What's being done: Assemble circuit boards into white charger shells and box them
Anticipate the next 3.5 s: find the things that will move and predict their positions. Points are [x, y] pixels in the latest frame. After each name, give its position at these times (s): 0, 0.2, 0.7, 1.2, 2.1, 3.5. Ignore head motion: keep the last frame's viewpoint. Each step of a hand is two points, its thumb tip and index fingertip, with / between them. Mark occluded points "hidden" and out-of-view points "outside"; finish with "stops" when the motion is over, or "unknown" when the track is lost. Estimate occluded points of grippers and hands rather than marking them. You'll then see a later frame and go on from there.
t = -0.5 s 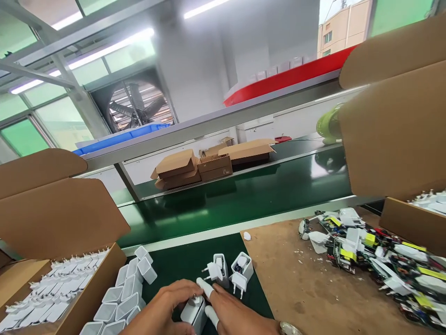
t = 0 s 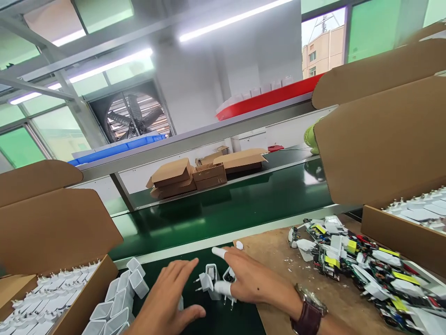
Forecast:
white charger with plug cap: [211, 280] [213, 279] [211, 283] [208, 288] [202, 299] [202, 299]
white charger with plug cap: [229, 278] hidden hidden hidden [230, 289] [220, 282]
left hand: [196, 308]/[199, 261] [201, 281]/[221, 278] [206, 267]/[207, 272] [208, 269]/[206, 271] [209, 285]/[223, 272] [181, 306]/[188, 254]
right hand: [218, 284]/[214, 265] [219, 297]/[215, 279] [212, 294]/[211, 278] [214, 308]/[211, 276] [239, 329]/[225, 287] [218, 301]/[213, 276]

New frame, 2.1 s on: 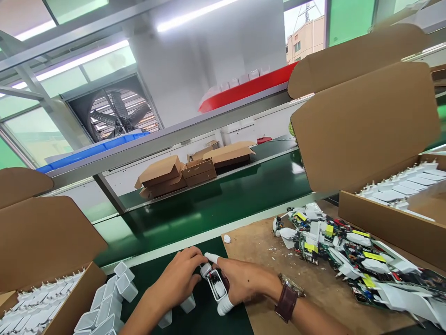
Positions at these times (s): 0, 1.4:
white charger with plug cap: [216, 282] [206, 277]
left hand: [196, 280]/[210, 265] [167, 304]/[175, 252]
right hand: [224, 319]/[211, 280] [204, 295]/[200, 271]

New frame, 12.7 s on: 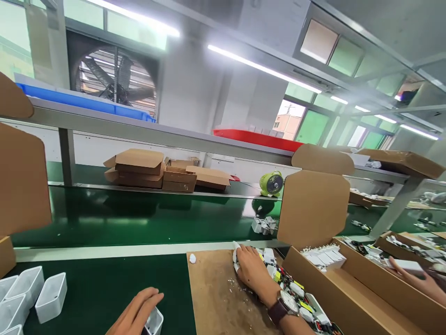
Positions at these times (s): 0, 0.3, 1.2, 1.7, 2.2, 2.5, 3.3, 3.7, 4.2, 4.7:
circuit board with plug cap: hidden hidden [169, 295] [171, 309] [167, 312] [167, 307] [173, 291] [163, 288] [159, 295] [162, 293]
right hand: [240, 265]/[232, 255] [207, 312]/[191, 282] [177, 314]/[166, 280] [167, 331]/[163, 290] outside/[166, 289] [182, 324]/[166, 291] [184, 306]/[175, 286] [181, 304]/[167, 275] [175, 311]/[161, 280] [184, 312]/[163, 292]

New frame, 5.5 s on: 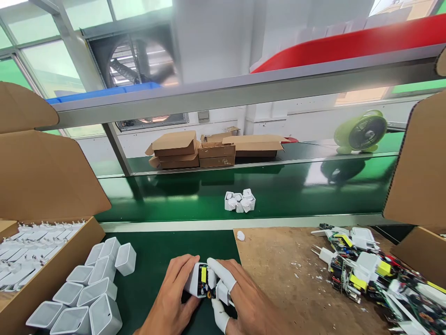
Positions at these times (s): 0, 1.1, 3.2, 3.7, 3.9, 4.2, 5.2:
white charger shell: [195, 279] [203, 286] hidden hidden hidden [200, 309] hidden
circuit board with plug cap: [208, 280] [201, 268] hidden hidden hidden hidden hidden
bunch of white chargers: [240, 201] [240, 201] [190, 204] [186, 210] [199, 231] [207, 254] [198, 254]
left hand: [193, 287]/[200, 259] [194, 266]/[201, 262] [192, 194]/[183, 190] [192, 204]/[188, 202] [200, 238]/[201, 225] [209, 261]/[209, 234] unknown
right hand: [233, 307]/[208, 277] [218, 290]/[198, 276] unknown

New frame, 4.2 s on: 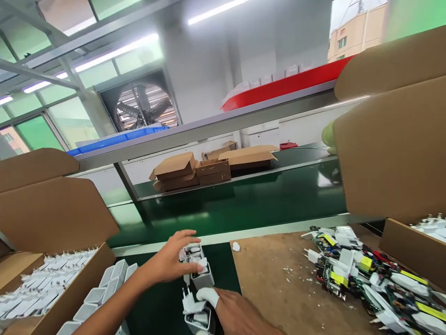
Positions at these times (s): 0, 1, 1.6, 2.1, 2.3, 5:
right hand: [204, 334]/[197, 311] [197, 330]/[202, 299] [206, 307]/[203, 264] [219, 307]/[199, 266] [216, 309]/[202, 257] [267, 260]/[263, 236]

